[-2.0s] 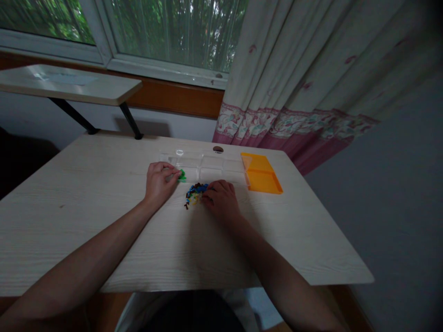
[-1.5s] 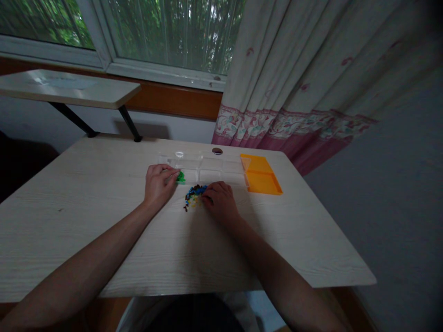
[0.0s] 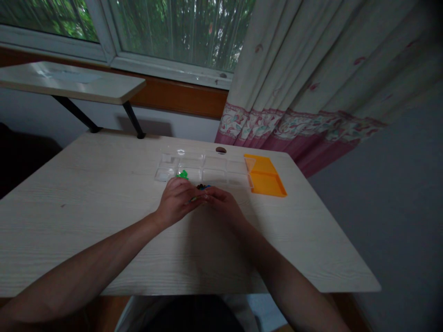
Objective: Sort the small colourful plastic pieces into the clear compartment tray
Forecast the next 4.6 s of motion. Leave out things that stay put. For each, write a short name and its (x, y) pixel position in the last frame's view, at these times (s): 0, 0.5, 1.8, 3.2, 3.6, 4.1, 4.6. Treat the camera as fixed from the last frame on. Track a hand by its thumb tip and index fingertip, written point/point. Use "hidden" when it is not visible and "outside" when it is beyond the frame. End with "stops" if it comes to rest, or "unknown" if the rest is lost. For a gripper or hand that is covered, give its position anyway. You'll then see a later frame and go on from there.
left hand: (202, 201)/(203, 193) (199, 197)/(198, 193) (184, 177)/(182, 174) (203, 198)/(203, 189) (202, 200)/(198, 196) (197, 194)/(197, 193) (184, 176)/(183, 176)

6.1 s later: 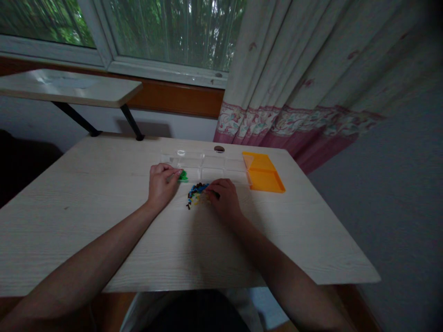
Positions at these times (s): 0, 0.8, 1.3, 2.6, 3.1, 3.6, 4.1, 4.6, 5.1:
left hand: (180, 172)/(182, 171) (199, 195)/(204, 187) (198, 197)/(201, 192) (177, 171)/(177, 176) (179, 172)/(178, 174) (180, 173)/(178, 172) (179, 172)/(180, 171) (185, 179)/(191, 175) (199, 195)/(202, 186)
right hand: (208, 191)/(205, 190) (204, 190)/(203, 192) (202, 194)/(200, 195) (203, 198)/(200, 197) (201, 197)/(198, 196) (201, 198)/(199, 196) (202, 196)/(201, 195) (205, 192)/(204, 192) (203, 191)/(202, 193)

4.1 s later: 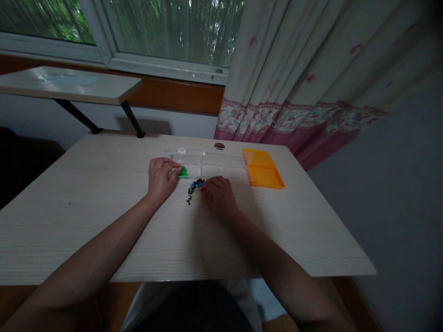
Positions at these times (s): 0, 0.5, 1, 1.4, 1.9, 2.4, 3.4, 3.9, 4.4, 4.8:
small clear plastic piece: hidden (204, 186) (203, 186) (202, 185) (202, 184) (190, 172) stops
left hand: (179, 169)/(180, 167) (186, 175)/(191, 171) (200, 191)/(203, 182) (198, 190)/(203, 185) (197, 187)/(201, 183) (189, 173)/(191, 171) stops
right hand: (202, 191)/(201, 190) (206, 188)/(204, 188) (203, 186)/(203, 189) (203, 185)/(202, 189) (204, 186)/(200, 187) (190, 198)/(202, 182) (195, 195)/(195, 185) (195, 197)/(194, 184) (201, 194)/(197, 188) (202, 193)/(196, 187)

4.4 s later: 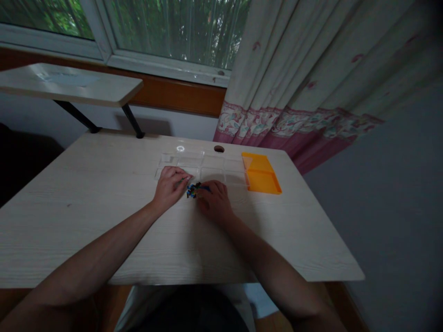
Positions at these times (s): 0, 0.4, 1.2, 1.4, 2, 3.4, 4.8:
left hand: (189, 179)/(191, 177) (189, 179)/(191, 177) (189, 180)/(190, 178) (186, 178)/(187, 175) (183, 173)/(183, 172) (183, 174)/(184, 173) (177, 171)/(181, 165)
right hand: (200, 198)/(195, 192) (200, 197)/(194, 191) (200, 197)/(196, 192) (200, 195)/(197, 191) (195, 190)/(193, 187) (197, 195)/(193, 193) (194, 194)/(192, 193)

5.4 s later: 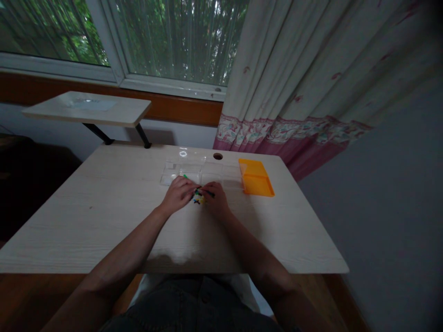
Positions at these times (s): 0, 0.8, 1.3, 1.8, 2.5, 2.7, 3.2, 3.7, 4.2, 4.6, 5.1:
left hand: (194, 191)/(200, 186) (186, 181)/(187, 179) (186, 179)/(185, 178) (185, 179)/(185, 178) (183, 179)/(183, 177) (182, 179)/(184, 178) (182, 178)/(184, 176) (186, 182)/(189, 179) (192, 187)/(196, 184) (194, 191)/(199, 187) (196, 191)/(200, 187)

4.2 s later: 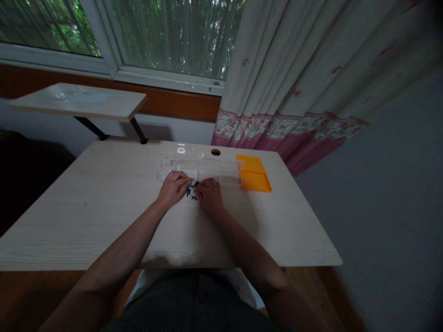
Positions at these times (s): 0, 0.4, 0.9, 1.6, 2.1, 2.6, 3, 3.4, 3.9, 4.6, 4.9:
small clear plastic piece: hidden (197, 185) (197, 184) (188, 178) (188, 178) hidden hidden hidden hidden hidden hidden
left hand: (190, 183)/(193, 180) (192, 187)/(196, 183) (194, 188)/(197, 184) (187, 179)/(188, 177) (187, 179)/(186, 178) (182, 175)/(180, 176) (180, 174)/(180, 174) (179, 174)/(181, 173) (193, 186)/(197, 180) (194, 189)/(197, 183) (193, 186)/(195, 183)
right hand: (195, 192)/(195, 192) (198, 187)/(197, 186) (199, 184)/(197, 185) (198, 190)/(198, 187) (194, 192)/(197, 189) (196, 191)/(195, 191) (196, 190)/(195, 191) (199, 187)/(198, 187) stops

